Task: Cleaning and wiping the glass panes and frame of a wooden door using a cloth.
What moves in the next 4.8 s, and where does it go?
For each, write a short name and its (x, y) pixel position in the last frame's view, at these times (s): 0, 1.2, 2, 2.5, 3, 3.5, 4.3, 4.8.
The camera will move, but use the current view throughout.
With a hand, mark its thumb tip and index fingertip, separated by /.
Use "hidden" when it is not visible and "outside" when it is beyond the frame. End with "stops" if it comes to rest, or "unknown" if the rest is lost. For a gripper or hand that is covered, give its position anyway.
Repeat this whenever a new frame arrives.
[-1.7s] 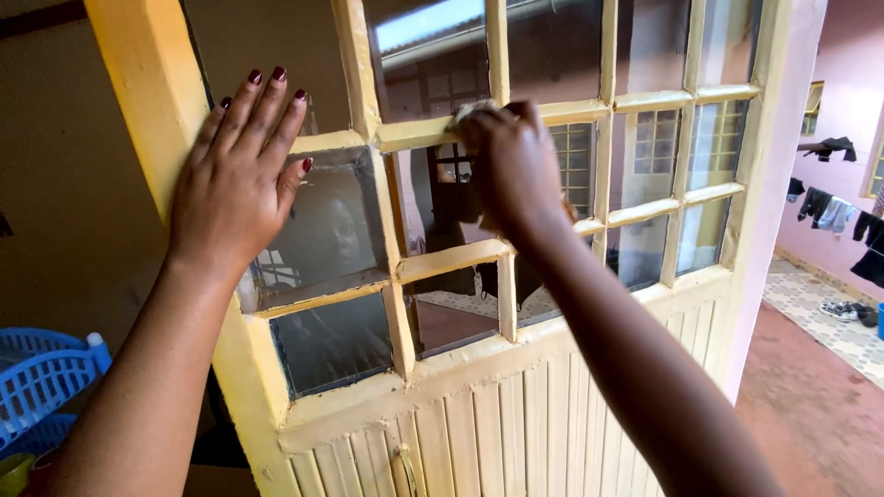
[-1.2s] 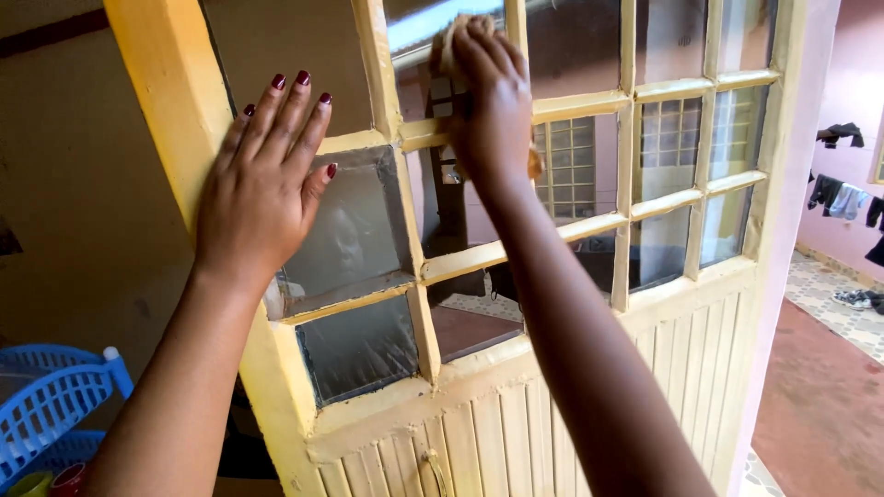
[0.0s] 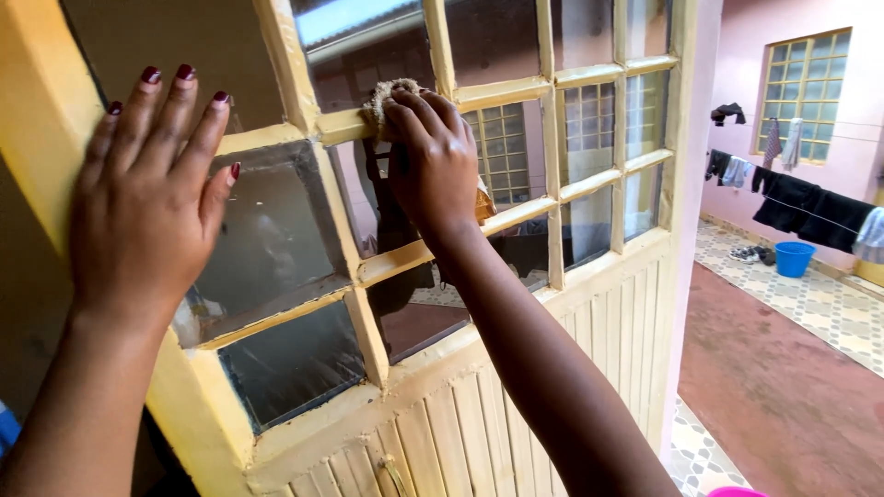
beige cleaning cloth: (394, 105) (402, 99) (408, 124) (325, 83) (144, 55) (159, 86) (204, 51) (20, 30)
yellow door with glass panes: (470, 237) (465, 240) (441, 248) (427, 249) (402, 254) (417, 252) (417, 252) (405, 254)
left hand: (236, 167)/(221, 98) (223, 169)/(157, 111) (217, 180)/(115, 84) (160, 174)/(70, 99) (163, 202)/outside (136, 203)/outside (106, 198)/outside (82, 202)/outside
right hand: (401, 129)/(391, 102) (403, 128)/(400, 101) (405, 110)/(398, 112) (215, 32)/(205, 17) (200, 120)/(122, 55) (194, 150)/(127, 99) outside (100, 97)/outside

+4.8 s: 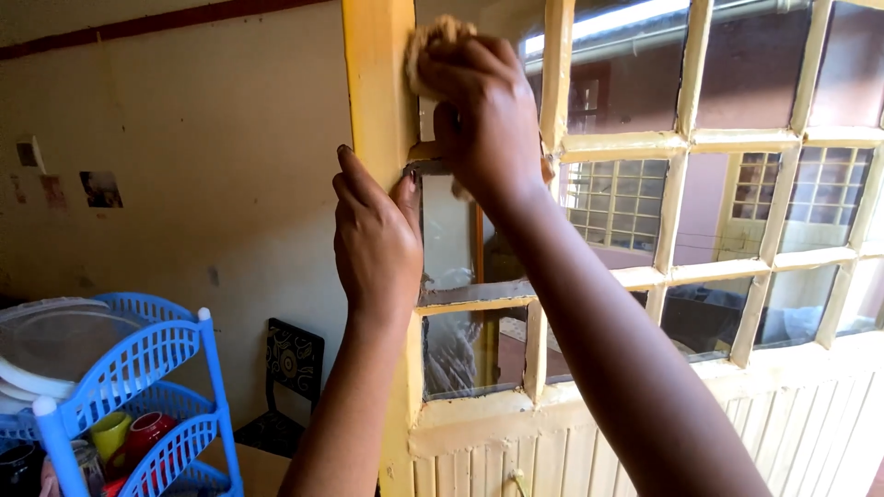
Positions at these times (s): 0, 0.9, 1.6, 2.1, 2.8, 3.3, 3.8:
beige cleaning cloth: (439, 52) (475, 136) (545, 194) (433, 33) (536, 47) (538, 123) (484, 138)
right hand: (461, 104)/(422, 60) (490, 163)/(469, 150) (516, 148)/(512, 157) (466, 44)/(428, 10) (546, 100)/(544, 41) (530, 171)/(534, 124) (470, 182)/(482, 140)

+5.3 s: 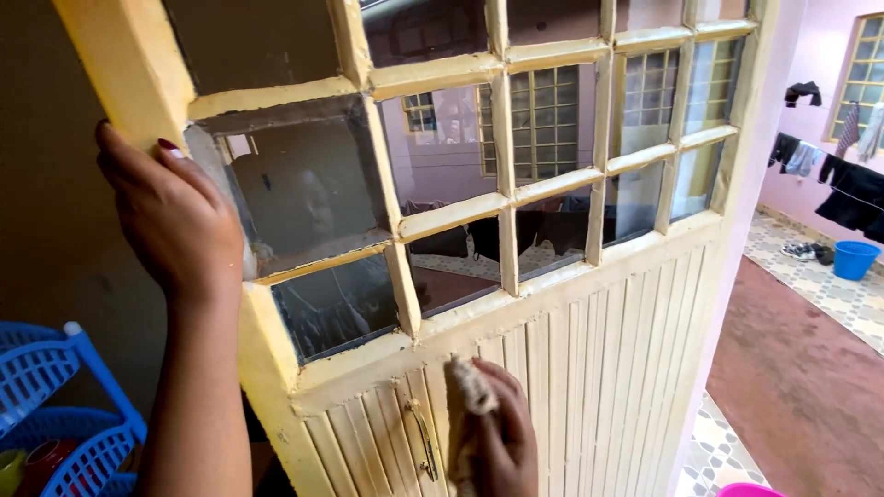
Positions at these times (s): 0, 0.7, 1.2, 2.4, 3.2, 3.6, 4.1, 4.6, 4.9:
beige cleaning cloth: (471, 398) (422, 478) (356, 322) (323, 364) outside outside (225, 83) outside outside
yellow door with glass panes: (507, 202) (506, 202) (502, 200) (500, 202) (467, 214) (489, 214) (504, 210) stops
left hand: (163, 165)/(106, 130) (160, 162)/(101, 129) (154, 165)/(91, 128) (165, 148)/(97, 125) (169, 140)/(71, 117) (176, 151)/(82, 129) (156, 164)/(81, 130) (162, 160)/(84, 131) (166, 167)/(85, 137)
right hand: (478, 403)/(470, 372) (442, 449)/(425, 438) (386, 311)/(380, 288) (342, 397)/(323, 364) outside outside (264, 124)/(164, 83) outside (161, 19)/outside

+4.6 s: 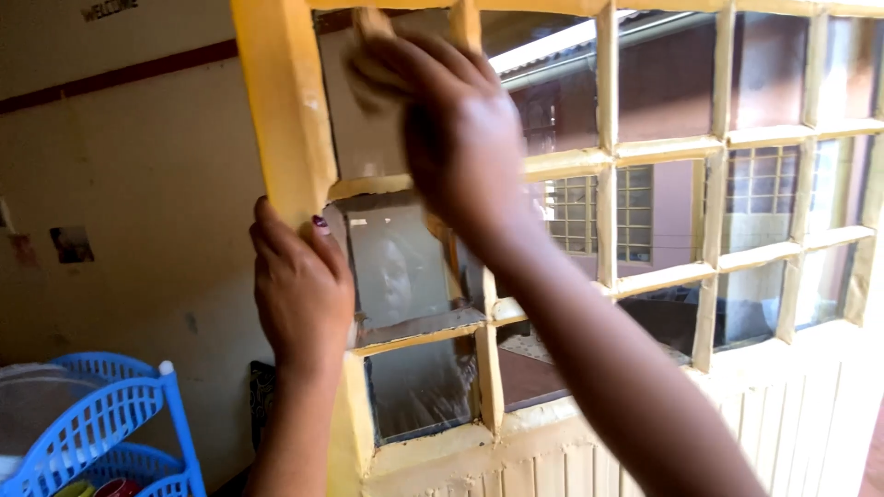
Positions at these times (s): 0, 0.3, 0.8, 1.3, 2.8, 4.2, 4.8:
beige cleaning cloth: (380, 62) (335, 91) (423, 77) (506, 123) (407, 111) (426, 55) (473, 287)
yellow door with glass panes: (608, 290) (610, 292) (615, 290) (610, 290) (584, 307) (603, 305) (603, 309)
left hand: (315, 223)/(265, 197) (317, 229)/(265, 202) (323, 224)/(273, 200) (332, 219)/(272, 198) (309, 231)/(254, 213) (302, 248)/(253, 213) (304, 248)/(257, 213)
right hand: (422, 99)/(377, 44) (338, 116)/(308, 49) (402, 69)/(373, 27) (437, 83)/(435, 51) (357, 59)/(352, 25) (460, 76)/(432, 15) (488, 314)/(446, 270)

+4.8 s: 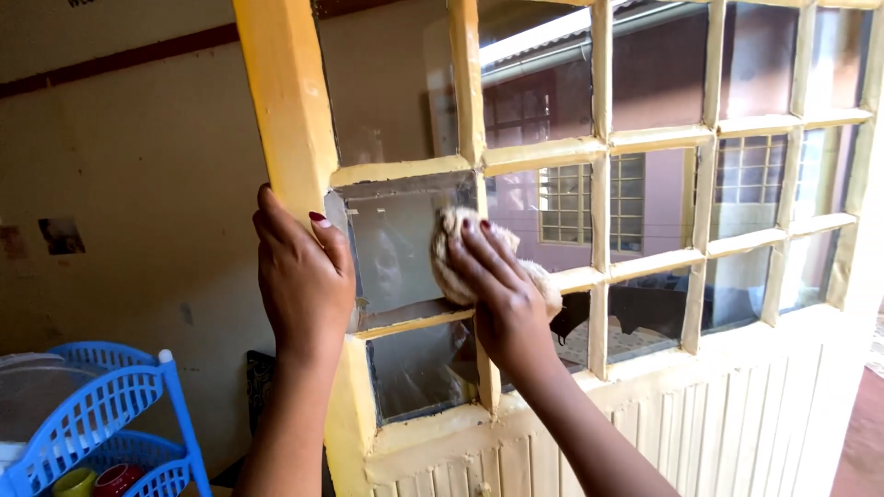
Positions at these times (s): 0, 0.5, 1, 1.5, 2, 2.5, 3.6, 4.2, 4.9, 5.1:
beige cleaning cloth: (477, 258) (408, 261) (270, 63) (332, 252) (350, 329) (363, 376) (382, 393) (362, 298) (337, 176) (359, 272)
left hand: (315, 220)/(269, 186) (305, 223)/(284, 179) (232, 234)/(267, 187) (216, 235)/(298, 190) (211, 236)/(316, 190) (214, 240)/(306, 192) (309, 242)/(324, 217) (336, 253)/(345, 240) (281, 266)/(317, 236) (251, 270)/(309, 235)
right hand: (491, 285)/(451, 242) (469, 284)/(399, 218) (297, 64)/(271, 30) (331, 283)/(302, 237) (349, 361)/(333, 319) (360, 406)/(342, 369) (399, 428)/(367, 381) (269, 95)/(224, 53) (303, 211)/(264, 160) (329, 304)/(307, 256)

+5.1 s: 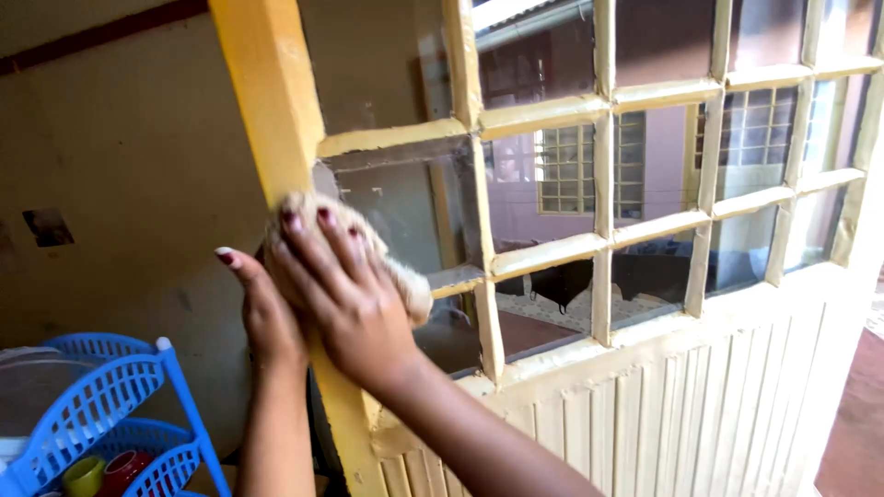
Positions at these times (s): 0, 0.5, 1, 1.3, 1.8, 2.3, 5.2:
beige cleaning cloth: (338, 255) (411, 297) (475, 334) (444, 356) (440, 385) (509, 399) (505, 373)
left hand: (226, 256)/(288, 217) (271, 241)/(286, 227) (287, 241)/(300, 230) (281, 244)/(300, 233) (279, 243)/(297, 239) (282, 240)/(301, 232) (265, 234)/(259, 219)
right hand: (309, 290)/(282, 240) (421, 342)/(382, 302) (479, 381)/(465, 325) (435, 385)/(425, 325) (421, 429)/(390, 384) (513, 425)/(491, 397) (527, 398)/(512, 355)

